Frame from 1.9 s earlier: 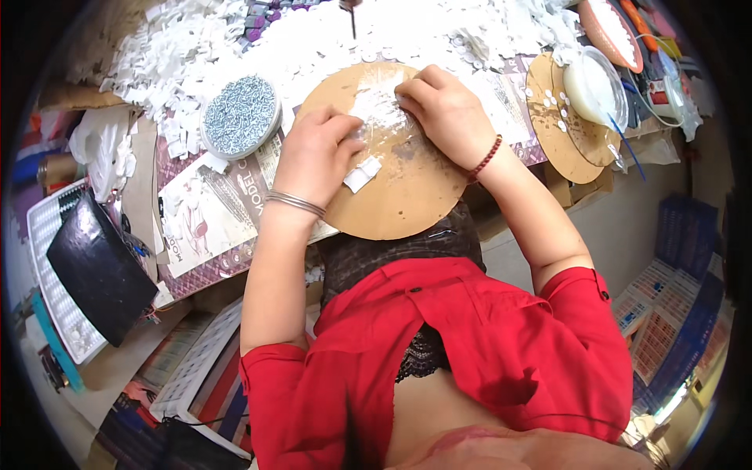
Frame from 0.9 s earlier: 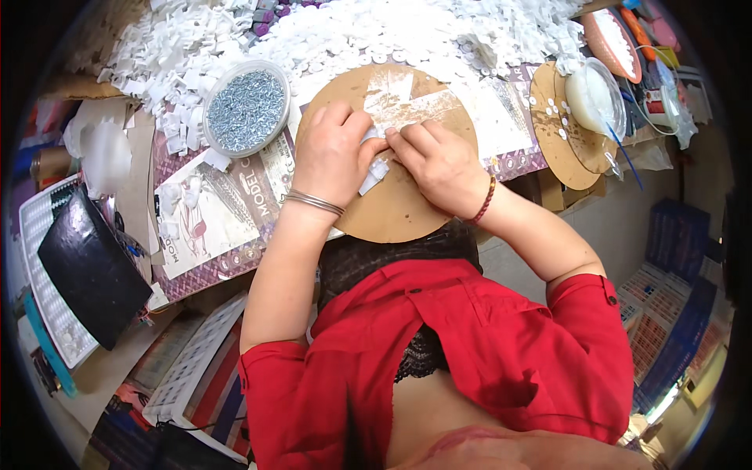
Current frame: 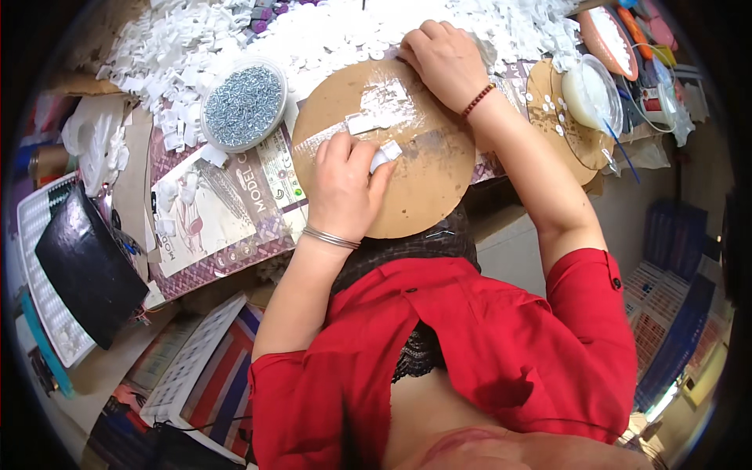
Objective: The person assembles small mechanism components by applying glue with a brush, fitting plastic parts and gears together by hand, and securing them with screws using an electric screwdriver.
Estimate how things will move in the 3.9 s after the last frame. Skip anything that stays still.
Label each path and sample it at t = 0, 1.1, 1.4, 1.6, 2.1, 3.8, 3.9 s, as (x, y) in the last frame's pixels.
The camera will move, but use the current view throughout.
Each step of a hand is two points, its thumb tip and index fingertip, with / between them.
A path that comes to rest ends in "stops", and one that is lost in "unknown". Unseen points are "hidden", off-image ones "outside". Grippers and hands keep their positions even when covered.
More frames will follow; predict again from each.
left hand: (386, 165)/(376, 148) (385, 168)/(374, 151) (369, 147)/(355, 131) (364, 134)/(353, 116) (356, 134)/(347, 118) (366, 170)/(357, 148) (370, 170)/(361, 149)
right hand: (402, 53)/(412, 47) (442, 127)/(442, 119) (482, 73)/(485, 69) (432, 91)/(434, 85) (399, 123)/(394, 113) (477, 94)/(480, 88) (472, 95)/(475, 88)

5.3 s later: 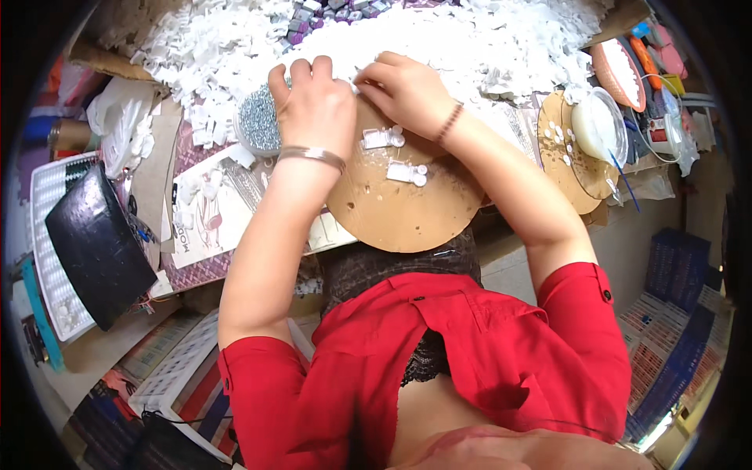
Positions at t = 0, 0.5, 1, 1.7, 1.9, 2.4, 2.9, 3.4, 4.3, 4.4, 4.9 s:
white plastic gearbox housing: (378, 139) (378, 139) (378, 139) (384, 136) (384, 137) (384, 137) (384, 137) (384, 137) (385, 140) (388, 138) (397, 138)
small silver and purple motor: hidden hidden hidden hidden hidden hidden hidden hidden (374, 31) (386, 101) (385, 111)
small white gear: hidden (422, 91) (399, 125) (393, 127) (393, 127) hidden hidden hidden hidden hidden hidden
small white gear: hidden hidden hidden hidden hidden (415, 82) (405, 150) (396, 150) hidden hidden hidden
left hand: (337, 99)/(341, 94) (340, 86)/(347, 86) (363, 127)/(359, 118) (386, 152)/(382, 144) (403, 180)/(398, 159) (403, 179)/(395, 161) (398, 176)/(389, 161) (398, 175)/(388, 161) (382, 155)/(374, 124) (385, 152)/(371, 118) (378, 158)/(391, 137)
right hand: (369, 89)/(365, 83) (428, 93)/(432, 90) (403, 119)/(409, 119) (384, 86)/(388, 79) (389, 75)/(395, 71) (417, 88)/(415, 81) (410, 151)/(416, 150) (402, 149)/(413, 149) (376, 44)/(377, 36) (388, 108)/(382, 91) (367, 15)/(371, 19)

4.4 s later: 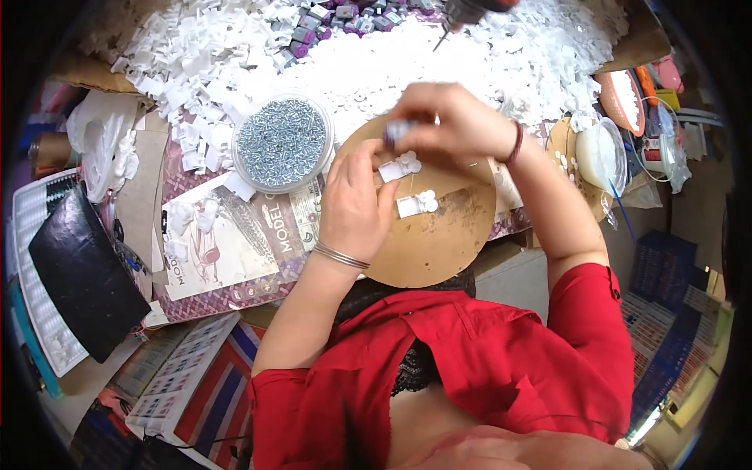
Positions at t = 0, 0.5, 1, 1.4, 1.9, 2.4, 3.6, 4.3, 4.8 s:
blue glue brush: (623, 211) (623, 211) (623, 211) (623, 211) (623, 211) (631, 223) (491, 202) (621, 208) (621, 208)
white plastic gearbox housing: (396, 169) (407, 172) (411, 168) (400, 170) (418, 176) (418, 176) (418, 176) (410, 169) (419, 171)
small silver and purple motor: (397, 130) (397, 144) (398, 158) (398, 171) (414, 178) (414, 178) (414, 178) (407, 169) (414, 173)
left hand: (392, 183)/(379, 147) (385, 190)/(400, 170) (389, 185)/(397, 174) (383, 183)/(387, 178) (385, 221)/(409, 211) (387, 221)/(398, 213) (403, 222)/(409, 214) (396, 181)/(395, 159) (412, 226)/(411, 197)
right hand: (397, 136)/(391, 116) (373, 25)/(376, 28) (425, 14)/(429, 6) (413, 205)/(417, 194) (546, 197)/(548, 192) (627, 224)/(632, 220) (524, 201)/(522, 190) (483, 147)/(486, 138) (436, 219)/(436, 192)

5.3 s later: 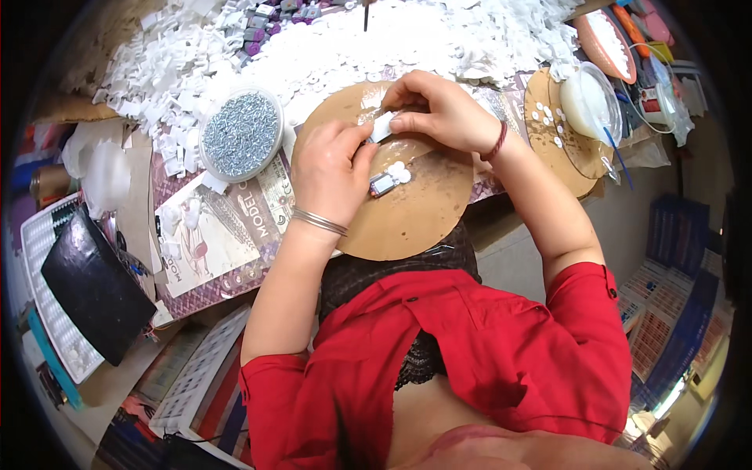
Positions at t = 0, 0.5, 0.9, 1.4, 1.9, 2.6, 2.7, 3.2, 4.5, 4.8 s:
white plastic gearbox housing: (389, 180) (389, 180) (389, 180) (389, 180) (389, 180) (389, 181) (388, 178) (403, 167) (381, 168) (381, 168)
small silver and purple motor: (370, 138) (370, 138) (360, 137) hidden hidden (355, 133) stops
small silver and purple motor: (382, 184) (382, 184) (382, 184) (382, 184) (382, 183) (383, 182) (383, 179) (395, 169) (369, 175) (369, 175)
white plastic gearbox cover: hidden hidden hidden (379, 94) (367, 136) (391, 176) (392, 173) (421, 142) (384, 163) (384, 163)
left hand: (369, 147)/(366, 132) (370, 149)/(368, 133) (357, 148)/(355, 128) (362, 111)/(353, 90) (371, 168)/(378, 155) (383, 191)/(380, 164) (386, 192)/(383, 162) (372, 184)/(389, 175) (332, 171)/(327, 155) (225, 140)/(219, 142)
right hand: (392, 126)/(388, 102) (387, 121)/(386, 104) (383, 16)/(375, 3) (403, 88)/(381, 67) (386, 174)/(389, 143) (409, 179)/(398, 166) (411, 178)/(400, 165) (434, 153)/(429, 138) (481, 130)/(483, 123) (450, 116)/(451, 111)

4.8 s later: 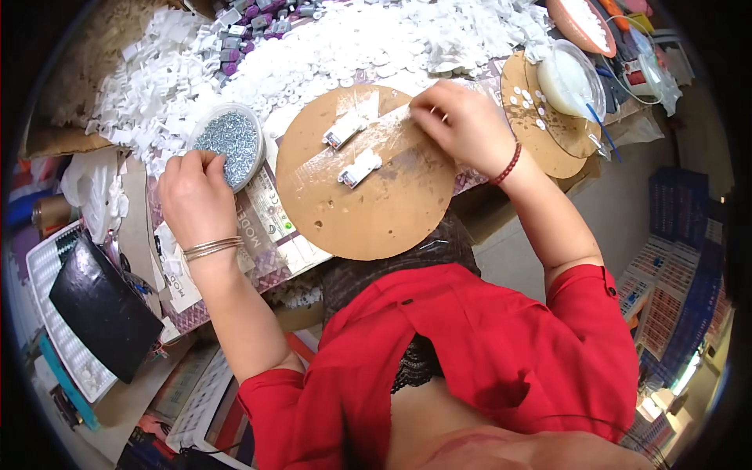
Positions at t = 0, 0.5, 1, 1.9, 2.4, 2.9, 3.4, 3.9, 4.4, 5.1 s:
orange electric screwdriver: hidden (341, 13) hidden hidden hidden hidden (468, 24) (468, 56) outside outside
white plastic gearbox housing: (344, 133) (344, 133) (341, 132) (342, 130) (342, 130) (354, 135) (357, 134) (351, 140) (185, 230) (191, 217)
white plastic gearbox housing: (360, 170) (360, 170) (360, 170) (368, 162) (361, 164) (360, 156) (363, 154) (356, 160) (192, 236) (195, 224)
white plastic gearbox cover: (347, 128) (347, 128) (344, 129) (345, 126) (345, 126) (355, 132) (357, 132) (351, 138) (185, 229) (191, 215)
white plastic gearbox cover: (363, 166) (363, 166) (363, 166) (370, 157) (363, 162) (362, 153) (365, 152) (357, 157) (192, 235) (195, 223)
left hand: (212, 159)/(205, 161) (319, 150)/(320, 140) (352, 136)/(344, 127) (370, 175)/(359, 156) (370, 171)/(363, 150) (367, 162)/(344, 128) (372, 158)/(352, 129) (365, 162)/(342, 136) (189, 231)/(177, 230) (202, 229)/(179, 215)
right hand: (425, 111)/(426, 107) (450, 119)/(454, 117) (450, 122)/(459, 119) (393, 158)/(390, 147) (388, 164)/(381, 157) unknown

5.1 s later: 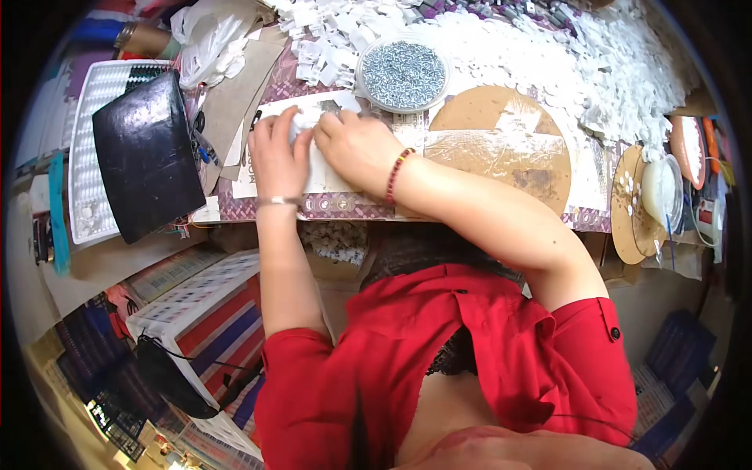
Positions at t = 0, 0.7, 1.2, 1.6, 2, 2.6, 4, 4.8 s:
white plastic gearbox housing: hidden hidden hidden (539, 134) (506, 180) stops
white plastic gearbox housing: hidden hidden hidden (507, 124) (493, 113) (485, 158) (504, 153) (500, 151)
left hand: (309, 132)/(293, 107) (375, 175)/(355, 143) (423, 177)/(415, 141) (495, 137)/(506, 110) (494, 117)/(487, 105) (463, 146)/(476, 121) (496, 161)/(494, 144) (497, 196)/(500, 175)
right hand: (337, 148)/(324, 129) (350, 126)/(349, 117) (379, 108)/(361, 101) (546, 144)/(543, 133) (533, 151)/(531, 139) (527, 155)/(524, 148) (524, 162)/(528, 159) (551, 109)/(558, 110)

